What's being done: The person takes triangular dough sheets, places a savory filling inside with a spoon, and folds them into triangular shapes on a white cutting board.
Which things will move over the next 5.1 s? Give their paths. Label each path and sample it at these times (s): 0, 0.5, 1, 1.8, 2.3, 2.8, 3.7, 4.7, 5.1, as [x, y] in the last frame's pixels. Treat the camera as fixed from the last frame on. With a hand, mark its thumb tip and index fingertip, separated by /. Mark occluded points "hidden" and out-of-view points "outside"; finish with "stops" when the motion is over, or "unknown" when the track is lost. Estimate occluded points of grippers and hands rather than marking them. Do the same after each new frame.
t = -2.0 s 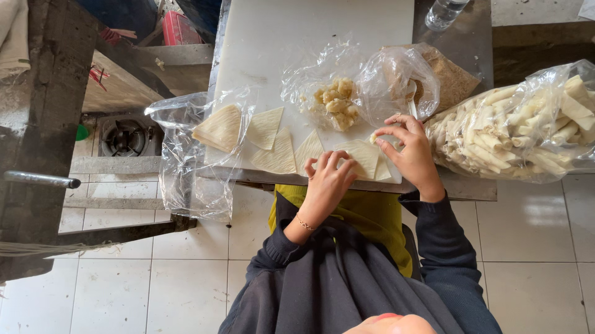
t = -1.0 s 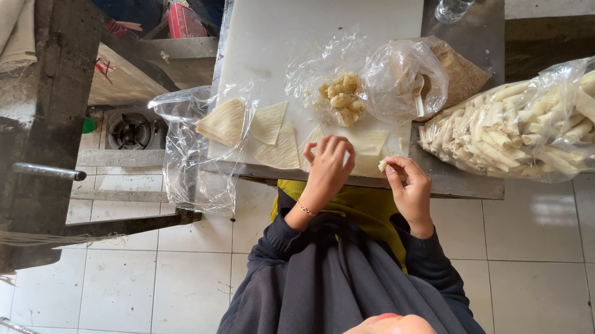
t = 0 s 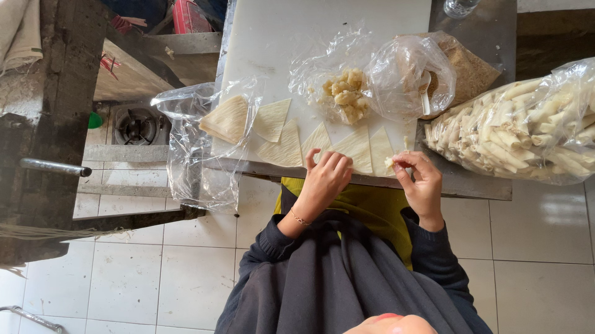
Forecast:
small lump of yellow paste: [389, 162] [379, 144] [379, 146] hidden hidden hidden hidden hidden hidden
left hand: [350, 169]/[349, 163] [367, 165]/[367, 154] [364, 166]/[367, 155] [364, 166]/[366, 155] [363, 167]/[365, 154] [366, 166]/[360, 149] [356, 170]/[351, 155] stops
right hand: [394, 165]/[395, 158] [382, 149]/[380, 140] [414, 150]/[389, 128] [414, 138]/[385, 119] [413, 148]/[372, 135] [397, 144]/[371, 127] [391, 138]/[357, 124] [393, 130]/[367, 118] [399, 146]/[362, 137]

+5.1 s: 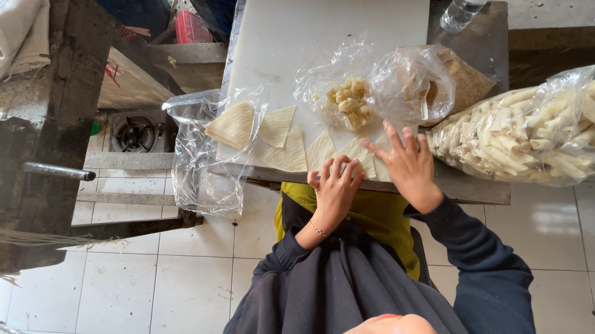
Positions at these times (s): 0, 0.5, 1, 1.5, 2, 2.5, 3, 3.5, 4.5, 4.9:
left hand: [360, 173]/[353, 161] [364, 178]/[351, 165] [325, 171]/[313, 158] [326, 172]/[314, 158] [326, 172]/[314, 159] [327, 174]/[309, 159] [302, 169]/[305, 160] [298, 166]/[279, 144] [296, 166]/[281, 146] [325, 162]/[320, 145]
right hand: [403, 151]/[366, 143] [386, 144]/[360, 140] [350, 142]/[319, 130] [352, 152]/[321, 146] [350, 127]/[323, 122] [319, 145]/[294, 135] [322, 148]/[297, 138] [330, 130]/[303, 114] [380, 124]/[357, 115] [377, 128]/[356, 121]

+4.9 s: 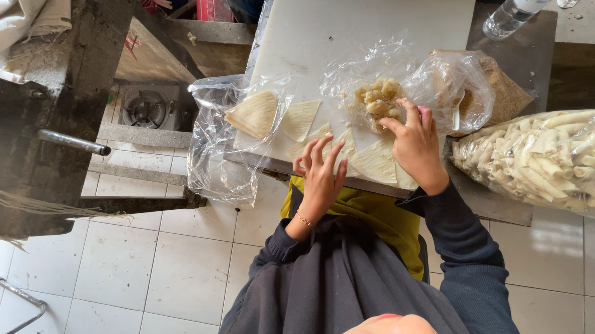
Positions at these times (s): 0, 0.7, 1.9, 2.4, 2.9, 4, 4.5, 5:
left hand: [344, 161]/[341, 144] [298, 141]/[295, 130] [295, 146]/[295, 132] stops
right hand: [402, 133]/[381, 123] [374, 130]/[351, 129] [333, 104]/[317, 96] [397, 144]/[380, 130] [403, 138]/[384, 134] [402, 149]/[383, 138] [388, 150]/[377, 142] [377, 144]/[378, 136]

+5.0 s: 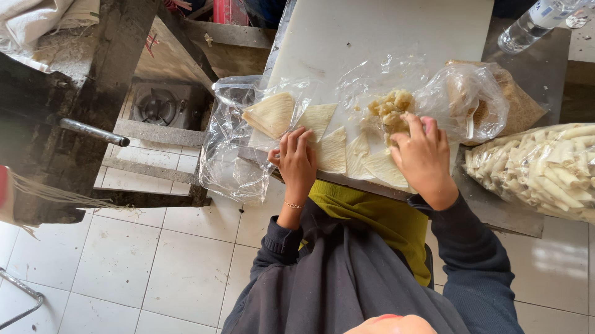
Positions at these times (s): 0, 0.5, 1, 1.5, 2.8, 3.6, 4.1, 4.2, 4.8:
left hand: [308, 147]/[308, 132] [308, 146]/[309, 132] [308, 144]/[307, 131] [385, 180]/[385, 158] [383, 154]/[392, 145] [306, 130]/[300, 117] [306, 137]/[303, 118] stops
right hand: [392, 148]/[393, 140] [390, 156]/[394, 151] [396, 152]/[398, 145] [415, 166]/[415, 160] [439, 181]/[439, 173] [338, 121]/[320, 110] [341, 117]/[317, 105] [341, 121]/[317, 109] [342, 127]/[316, 114]

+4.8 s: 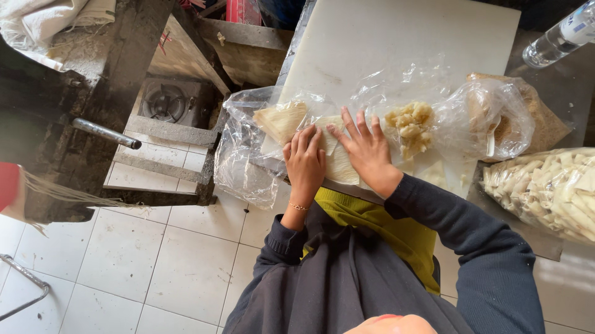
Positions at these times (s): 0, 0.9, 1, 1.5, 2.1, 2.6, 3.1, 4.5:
small white spoon: [491, 138] [491, 138] [491, 138] [491, 138] [491, 138] [491, 138] [491, 138] [466, 203]
left hand: [321, 149]/[318, 129] [320, 147]/[320, 138] [320, 148]/[321, 139] [363, 129]/[346, 114] [383, 118]/[383, 102] [388, 125]/[398, 112] [377, 106]/[391, 94] [421, 202]/[426, 200]
right hand: [357, 138]/[332, 124] [426, 167]/[414, 137] [423, 167]/[409, 138] [426, 158]/[410, 132] [398, 135]/[381, 120] [413, 130]/[404, 129] [423, 164]/[427, 131] [489, 231]/[488, 223]

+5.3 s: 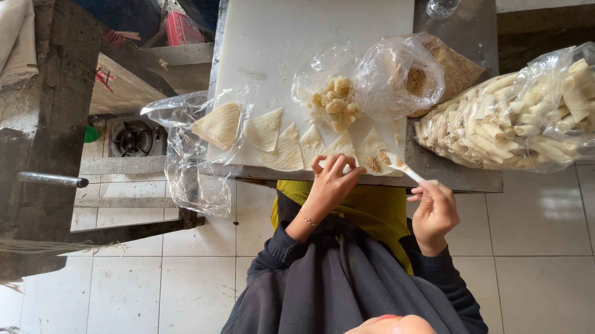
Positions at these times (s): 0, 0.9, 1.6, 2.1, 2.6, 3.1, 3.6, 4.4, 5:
small white spoon: [403, 167] [410, 94] stops
left hand: [356, 175]/[363, 170] [347, 174]/[343, 169] [354, 176]/[353, 170] [356, 175]/[363, 159] [359, 174]/[363, 167] [356, 168]/[351, 164] [363, 170]/[359, 161] [364, 174]/[370, 160] [362, 156]/[364, 148]
right hand: [426, 185]/[424, 179] [412, 150]/[421, 136] [374, 181]/[378, 167] [378, 174]/[380, 162] [383, 169]/[385, 160] [384, 170]/[386, 161] [383, 170]/[385, 161] [378, 180]/[377, 162] [372, 149]/[375, 146]

